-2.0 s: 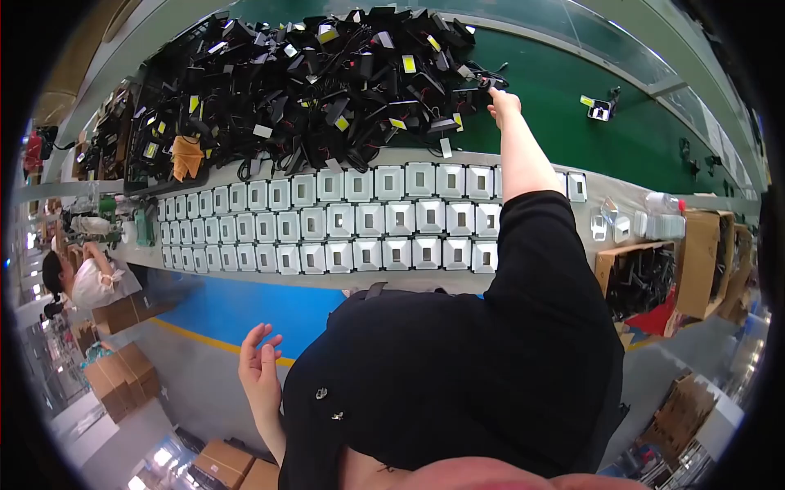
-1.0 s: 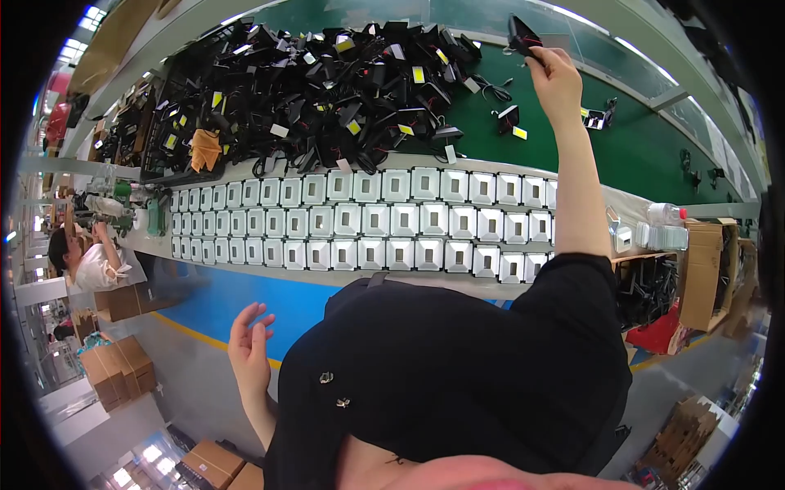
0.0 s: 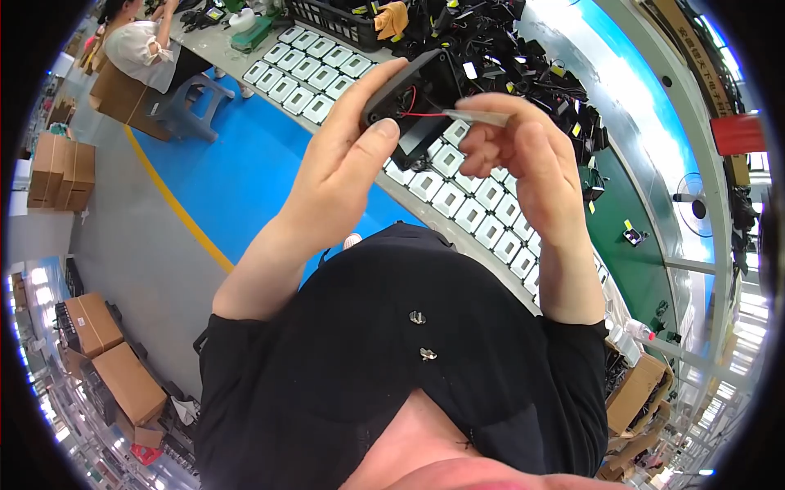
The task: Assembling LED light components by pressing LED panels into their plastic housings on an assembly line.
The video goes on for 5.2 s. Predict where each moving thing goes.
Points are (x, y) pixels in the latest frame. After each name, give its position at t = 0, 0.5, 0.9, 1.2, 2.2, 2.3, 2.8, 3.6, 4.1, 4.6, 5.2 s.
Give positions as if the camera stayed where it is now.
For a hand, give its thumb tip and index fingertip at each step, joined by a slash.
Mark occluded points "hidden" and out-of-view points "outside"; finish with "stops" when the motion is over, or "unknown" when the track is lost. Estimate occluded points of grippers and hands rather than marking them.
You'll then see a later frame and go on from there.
black housing with wired LED panel: (415, 107) (413, 113) (438, 107) (444, 112) (443, 130) (437, 135) (428, 131) outside hidden hidden hidden
black housing with wired LED panel: (633, 235) (633, 235) (633, 235) (633, 235) (633, 235) (633, 235) (633, 235) (633, 235) (633, 235) (620, 213) (655, 196)
left hand: (389, 122)/(403, 74) (401, 98)/(406, 73) (442, 100)/(434, 67) (426, 145)/(440, 81) (416, 167)/(438, 82) (413, 156)/(430, 84) (413, 141)/(412, 85) (304, 157)/(297, 119) (371, 177)/(373, 153) (449, 203)/(444, 184) (453, 173)/(449, 151)
right hand: (513, 125)/(472, 110) (474, 132)/(464, 111) (499, 148)/(487, 130) (484, 154)/(478, 133) (460, 182)/(439, 139) (465, 182)/(446, 135) (437, 124)/(428, 119) outside (583, 189)/(583, 187) (610, 210)/(608, 211) (659, 204)/(659, 198)

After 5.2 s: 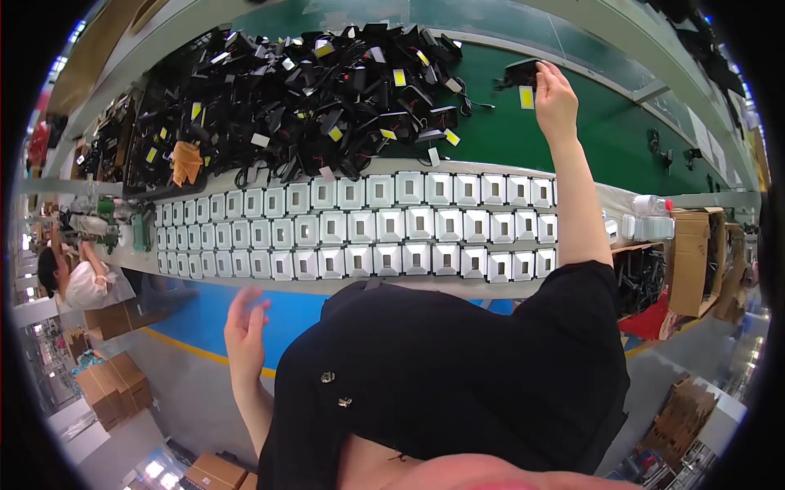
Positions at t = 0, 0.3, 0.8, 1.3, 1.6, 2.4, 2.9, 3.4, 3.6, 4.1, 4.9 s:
black housing with wired LED panel: (522, 73) (258, 278) (152, 410) (139, 433) (138, 429) (146, 424) (145, 429) (139, 450) (135, 454) (130, 373) hidden
left hand: (258, 307)/(251, 284) (289, 323)/(252, 211) (183, 388)/(152, 342) (156, 378)/(134, 362) (154, 368)/(133, 350) (169, 408)/(142, 362) (168, 399)/(144, 365) (165, 394)/(141, 380) (159, 388)/(137, 377) (192, 398)/(181, 376) (223, 351)/(219, 333)
right hand: (541, 73)/(539, 63) (316, 238)/(284, 223) (210, 352)/(183, 356) (184, 392)/(175, 378) (182, 381)/(162, 387) (179, 388)/(158, 395) (184, 376)/(161, 386) (167, 376)/(170, 365) (162, 376)/(162, 365) (165, 298)/(177, 294) (419, 142)/(418, 135)

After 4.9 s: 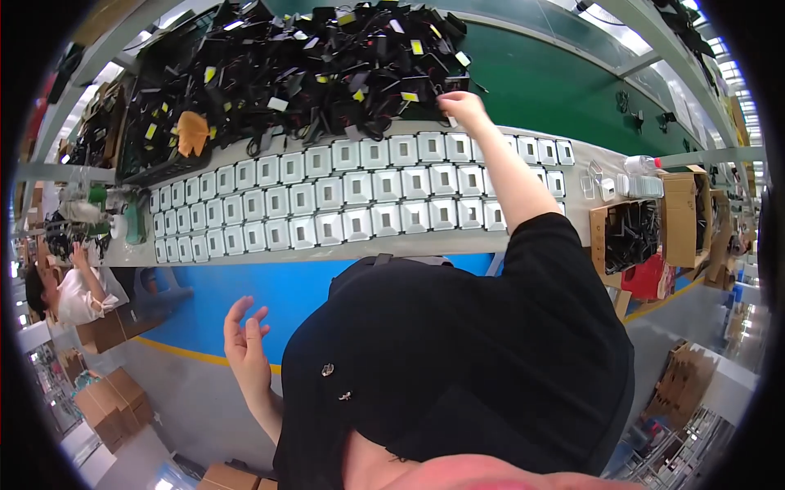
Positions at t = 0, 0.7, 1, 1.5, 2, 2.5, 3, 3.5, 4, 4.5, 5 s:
black housing with wired LED panel: (453, 87) (494, 79) (511, 55) (371, 112) (192, 304) (173, 307) (174, 311) (170, 348) stops
right hand: (443, 104)/(440, 99) (504, 80)/(502, 78) (526, 56)/(521, 54) (392, 68)/(372, 57) (175, 290)/(151, 263) (226, 314)/(216, 295) (225, 320)/(205, 314) (205, 343)/(177, 354) (206, 343)/(176, 362) (201, 348)/(172, 357) (209, 348)/(179, 357)

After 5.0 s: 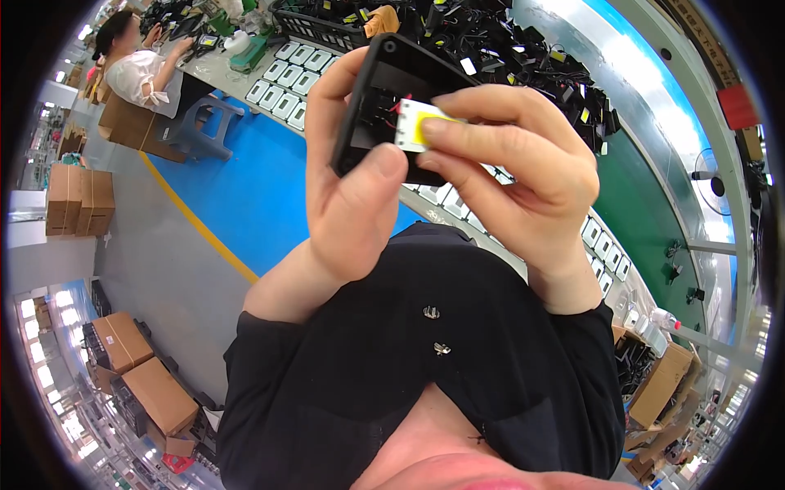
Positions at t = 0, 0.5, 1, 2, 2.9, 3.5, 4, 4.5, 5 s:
black housing with wired LED panel: (405, 110) (406, 117) (410, 159) (394, 150) (419, 153) (412, 157) (403, 153) (403, 162) (413, 169)
left hand: (382, 146)/(364, 49) (405, 113)/(390, 54) (422, 165)/(393, 63) (381, 127)/(400, 83) (287, 154)/(415, 77) (393, 206)/(402, 93) (372, 161)/(371, 89) (385, 167)/(364, 108) (392, 179)/(386, 132)
right hand: (440, 154)/(438, 124) (478, 176)/(476, 149) (478, 167)/(483, 136) (459, 217)/(442, 184) (428, 188)/(418, 159) (444, 184)/(419, 158) (452, 184)/(411, 155) (418, 165)/(402, 151) (424, 170)/(418, 169)

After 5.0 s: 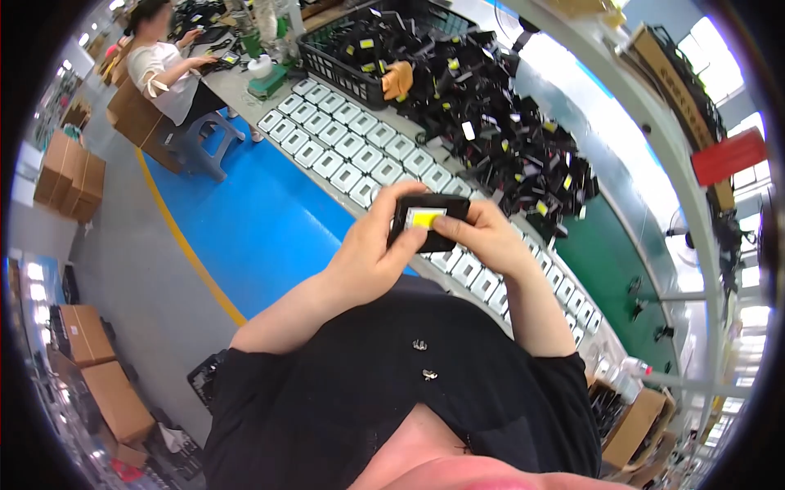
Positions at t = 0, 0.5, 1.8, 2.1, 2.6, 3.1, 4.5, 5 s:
black housing with wired LED panel: (428, 222) outside hidden hidden hidden hidden hidden hidden
black housing with wired LED panel: hidden hidden hidden hidden (648, 203) (528, 178) (425, 190) (430, 201)
left hand: (412, 228)/(411, 187) (284, 246)/(282, 220) (392, 305)/(386, 291) (407, 298)/(400, 285) (428, 244)/(429, 229) (503, 150)/(518, 142) (409, 180)/(411, 138) (425, 204)/(427, 163)
right hand: (437, 223)/(429, 222) (402, 17)/(390, 26) (584, 193)/(587, 188) (590, 198)/(590, 195) (637, 222)/(637, 215) (546, 250)/(544, 226) (481, 207)/(479, 194) (476, 222)/(467, 208)

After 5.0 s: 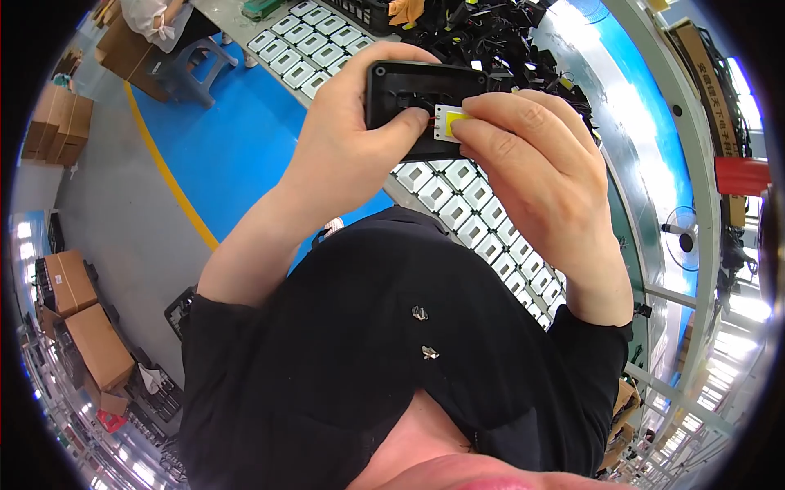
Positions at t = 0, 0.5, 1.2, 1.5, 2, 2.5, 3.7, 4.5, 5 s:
black housing with wired LED panel: (426, 111) (438, 130) (433, 137) (428, 127) (413, 136) outside hidden hidden hidden
black housing with wired LED panel: (623, 273) (623, 273) (623, 273) (623, 273) (623, 273) (623, 273) (616, 250) (661, 198) (497, 96)
left hand: (418, 116)/(427, 68) (414, 176)/(441, 87) (418, 164)/(433, 77) (408, 139)/(416, 79) (391, 147)/(396, 93) (239, 177)/(255, 140) (462, 190)/(461, 176) (519, 162)/(523, 142) (396, 112)/(419, 56)
right hand: (480, 147)/(473, 123) (458, 160)/(448, 134) (464, 175)/(439, 145) (490, 133)/(481, 93) (421, 131)/(410, 134) outside (607, 245)/(610, 256) (632, 202)/(636, 198) (480, 135)/(489, 120)

